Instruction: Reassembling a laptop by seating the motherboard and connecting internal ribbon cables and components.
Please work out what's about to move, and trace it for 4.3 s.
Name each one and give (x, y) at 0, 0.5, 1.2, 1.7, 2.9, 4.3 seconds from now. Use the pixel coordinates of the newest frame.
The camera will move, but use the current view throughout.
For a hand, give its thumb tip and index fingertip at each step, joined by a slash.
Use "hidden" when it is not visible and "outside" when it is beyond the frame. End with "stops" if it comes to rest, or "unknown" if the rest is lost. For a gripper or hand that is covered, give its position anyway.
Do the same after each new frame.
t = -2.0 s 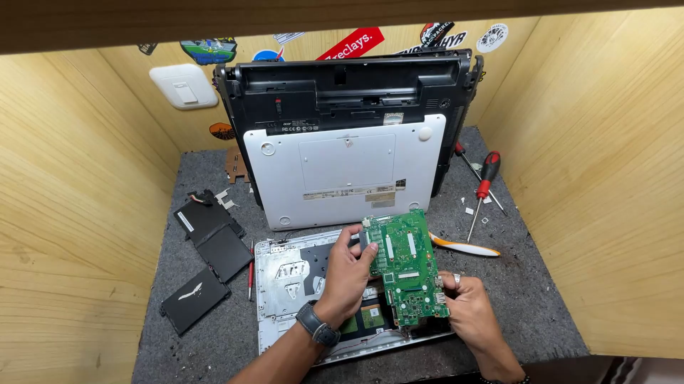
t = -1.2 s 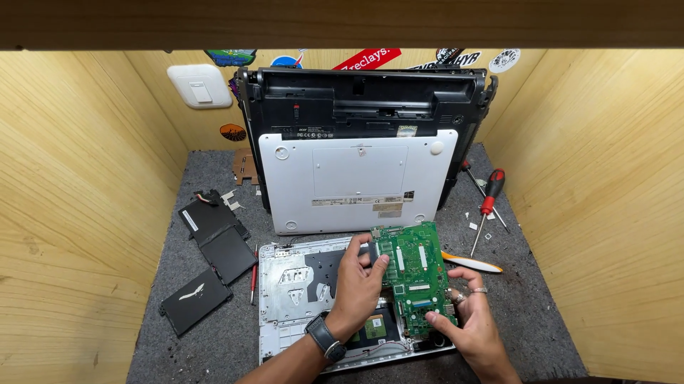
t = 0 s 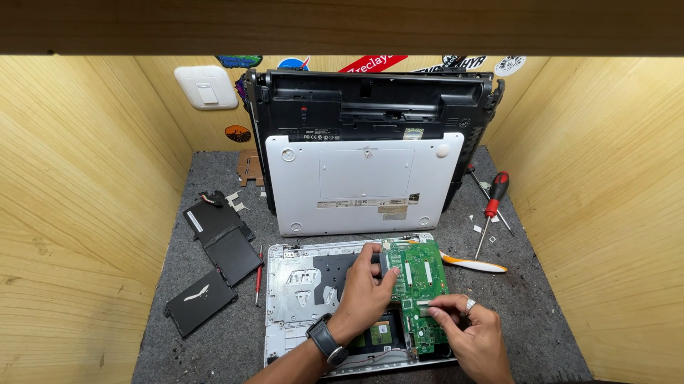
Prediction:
left hand: (397, 268)/(387, 254) (402, 281)/(378, 229) (401, 286)/(397, 257) (402, 286)/(398, 256) (413, 300)/(404, 269) (411, 307)/(400, 272)
right hand: (432, 310)/(428, 306) (434, 311)/(434, 312) (436, 315)/(434, 307) (432, 319)/(427, 311) (428, 321)/(431, 310) (428, 329)/(426, 309)

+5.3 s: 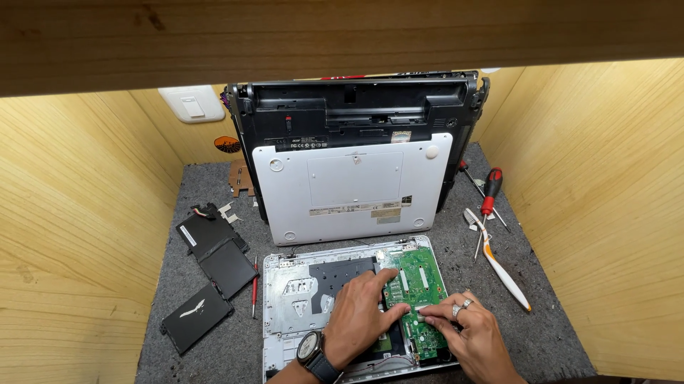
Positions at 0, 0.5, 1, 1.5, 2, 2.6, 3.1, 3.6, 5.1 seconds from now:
left hand: (408, 308)/(396, 273) (407, 305)/(396, 271) (408, 306)/(395, 272) (406, 306)/(395, 271) (410, 308)/(396, 270) (411, 312)/(396, 268) (416, 311)/(382, 247) (385, 297)/(374, 254) (417, 340)/(408, 284)
right hand: (426, 320)/(418, 311) (428, 316)/(426, 310) (425, 314)/(435, 309) (429, 319)/(425, 314) (433, 310)/(434, 308) (426, 307)/(440, 289) (442, 320)/(447, 291) (449, 315)/(447, 288) (442, 317)/(440, 284)

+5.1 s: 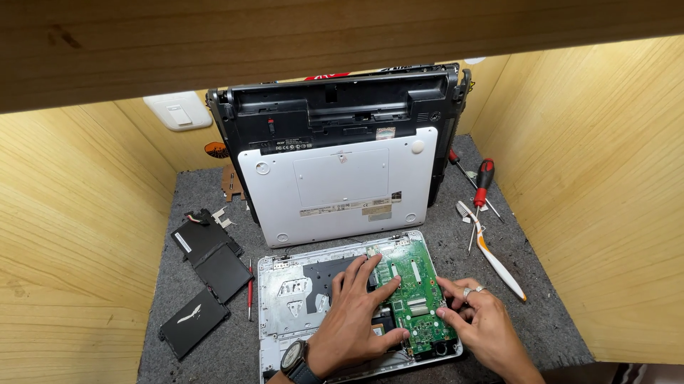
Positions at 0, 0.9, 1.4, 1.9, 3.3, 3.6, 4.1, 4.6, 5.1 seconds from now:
green laptop motherboard: (410, 292) (416, 291) (417, 290) (425, 279) (411, 294) stops
left hand: (411, 336)/(401, 280) (408, 316)/(381, 251) (383, 297)/(366, 264) (392, 318)/(386, 288) (389, 334)/(392, 295) (389, 331)/(393, 293) (418, 338)/(393, 293) (425, 345)/(407, 292) (418, 336)/(409, 297)
right hand: (438, 311)/(435, 279) (440, 312)/(441, 285) (447, 294)/(442, 272) (454, 289)/(454, 269) (446, 303)/(441, 279) (438, 310)/(436, 281) (436, 317)/(436, 282) (446, 325)/(441, 287) (443, 319)/(443, 273)

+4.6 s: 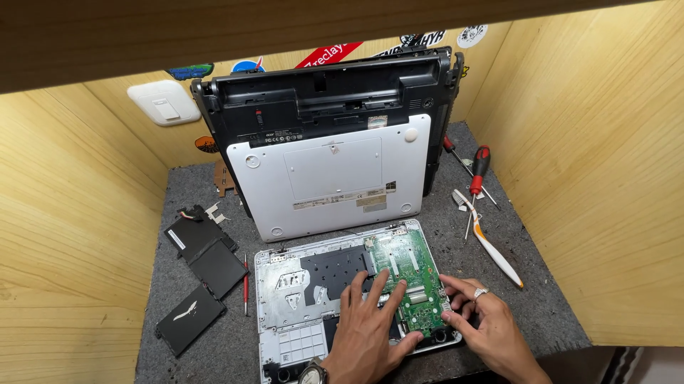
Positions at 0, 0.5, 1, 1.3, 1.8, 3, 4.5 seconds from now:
left hand: (423, 334)/(404, 282) (415, 326)/(406, 287) (414, 312)/(401, 297) (424, 306)/(418, 272) (425, 308)/(419, 273) (427, 311)/(420, 273) (429, 314)/(415, 267)
right hand: (444, 314)/(438, 276) (440, 308)/(439, 262) (461, 260)/(460, 247) (444, 241)/(440, 237) (444, 250)/(443, 249) (440, 274)/(429, 267) (440, 271)/(439, 276)

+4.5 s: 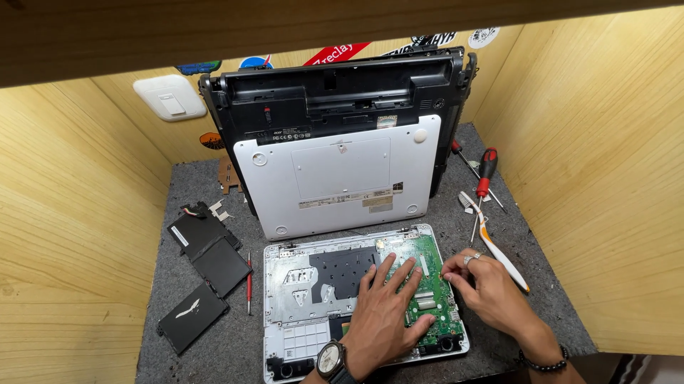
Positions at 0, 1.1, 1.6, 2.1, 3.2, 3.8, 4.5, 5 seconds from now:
small red precision screwdriver: (249, 286) (249, 286) (249, 286) (249, 286) (440, 240) (478, 259) (511, 255) (507, 253)
right hand: (445, 274)/(444, 278) (445, 271)/(445, 276) (438, 271)/(444, 275) (270, 292)/(267, 289) (438, 239)/(427, 237) (460, 268)/(454, 260) (497, 258)/(492, 258) (489, 258)/(485, 258)

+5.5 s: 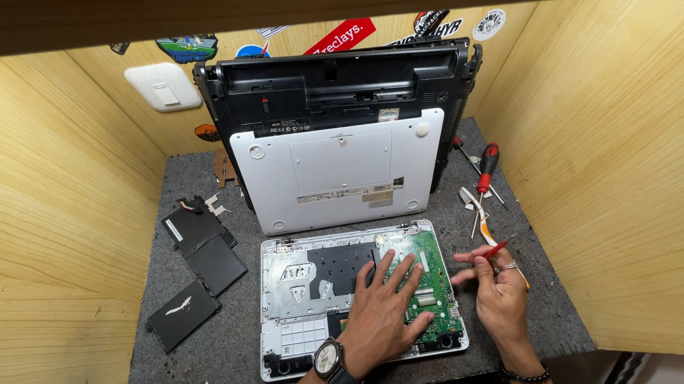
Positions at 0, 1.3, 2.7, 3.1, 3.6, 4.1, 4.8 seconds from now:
small red precision screwdriver: (492, 251) (464, 264) (463, 268) (457, 258) (455, 262) (451, 268) (463, 264)
right hand: (479, 255)/(473, 255) (451, 273)/(446, 263) (451, 270)/(447, 259) (450, 268)/(447, 246) (447, 273)/(449, 252) (454, 269)/(447, 261) (449, 268)/(456, 258)

